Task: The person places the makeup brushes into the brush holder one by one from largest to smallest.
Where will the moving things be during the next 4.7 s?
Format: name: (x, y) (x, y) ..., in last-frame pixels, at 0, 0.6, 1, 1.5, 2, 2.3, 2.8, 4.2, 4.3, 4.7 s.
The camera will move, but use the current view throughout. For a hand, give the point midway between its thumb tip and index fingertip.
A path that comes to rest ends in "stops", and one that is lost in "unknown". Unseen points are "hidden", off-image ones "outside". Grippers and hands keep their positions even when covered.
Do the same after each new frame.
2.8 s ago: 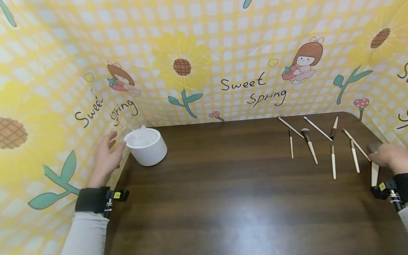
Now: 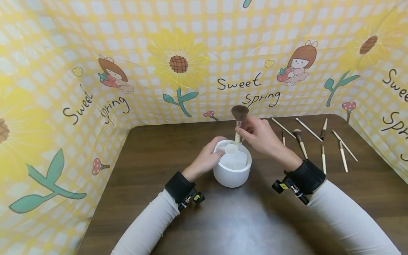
large fluffy powder brush: (238, 132) (234, 139) stops
medium angled makeup brush: (302, 145) (302, 145) (302, 145) (302, 145) (303, 147) (306, 146) (304, 128) (247, 131) (245, 132) (244, 136)
right hand: (232, 130) (226, 136) (242, 128) (292, 134) (294, 141) (296, 140) (294, 125) (240, 130) (238, 133) (235, 139)

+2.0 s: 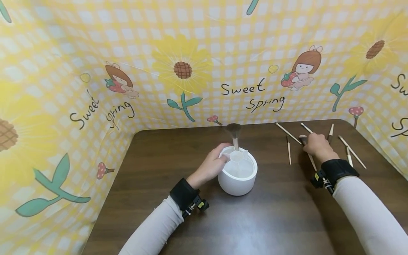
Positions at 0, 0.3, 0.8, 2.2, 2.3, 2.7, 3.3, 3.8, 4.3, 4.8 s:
medium angled makeup brush: (309, 152) (311, 152) (309, 134) (250, 136) (249, 137) (248, 141) (249, 145) (248, 142) stops
right hand: (299, 146) (301, 145) (298, 130) (243, 135) (242, 138) (238, 144) (238, 149) (261, 137) (318, 132) (319, 141)

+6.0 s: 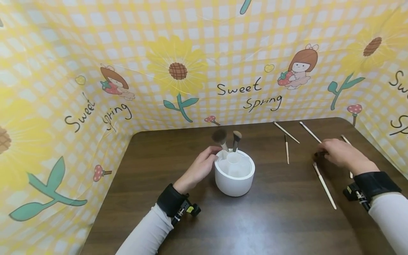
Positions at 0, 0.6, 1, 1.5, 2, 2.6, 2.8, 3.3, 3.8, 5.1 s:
short flat dark-tipped brush: (322, 153) (305, 118) (266, 132) (248, 144) (241, 147) (248, 150) stops
small cream-handled eyeshadow brush: (324, 185) (324, 185) (324, 185) (324, 185) (324, 185) (324, 185) (324, 185) (323, 185) (298, 136) (244, 147)
left hand: (213, 152) (214, 151) (216, 149) (219, 151) (217, 152) (218, 153) (217, 153) (218, 154) (220, 156) (221, 159)
right hand: (314, 154) (289, 121) (257, 124) (240, 138) (234, 144) (277, 144) (298, 153) (314, 176) (290, 133) (238, 152)

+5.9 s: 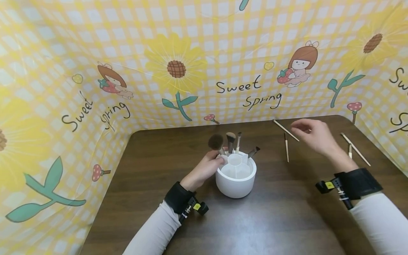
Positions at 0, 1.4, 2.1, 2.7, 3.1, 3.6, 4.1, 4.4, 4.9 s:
small cream-handled eyeshadow brush: (350, 152) (285, 133) (266, 147) (250, 159) stops
thin brush with dark ferrule: (287, 147) (287, 147) (287, 147) (287, 147) (287, 147) (284, 145) (277, 124) (266, 134) (254, 151)
left hand: (220, 155) (213, 150) stops

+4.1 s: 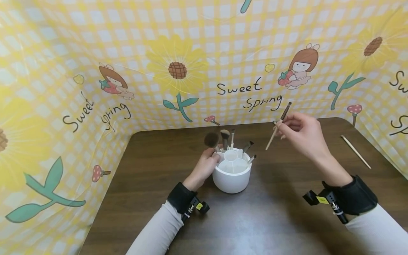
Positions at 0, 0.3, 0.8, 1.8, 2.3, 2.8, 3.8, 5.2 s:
thin brush with dark ferrule: (278, 126) (267, 135) (255, 153) (249, 149) stops
thin cream detail brush: (284, 131) (284, 131) (284, 131) (284, 131) (278, 134) (282, 114) (253, 158) (250, 156)
right hand: (270, 125) (262, 134) (248, 155) (276, 129) (275, 136) (275, 116) (246, 162) (303, 137)

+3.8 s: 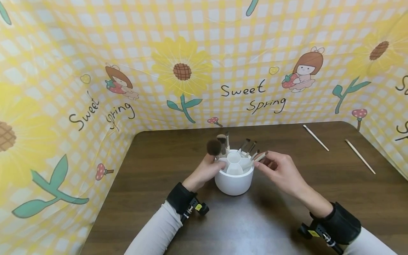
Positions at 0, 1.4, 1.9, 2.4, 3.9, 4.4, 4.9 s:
thin white-tipped brush: hidden (312, 139) (308, 126) (259, 164) (253, 158) (253, 158) hidden
slim cream makeup brush: (360, 156) (360, 156) (360, 156) (360, 156) (339, 144) (287, 149) hidden
right hand: (249, 163) (307, 140) (296, 131) (250, 166) (329, 144) (276, 151) unknown

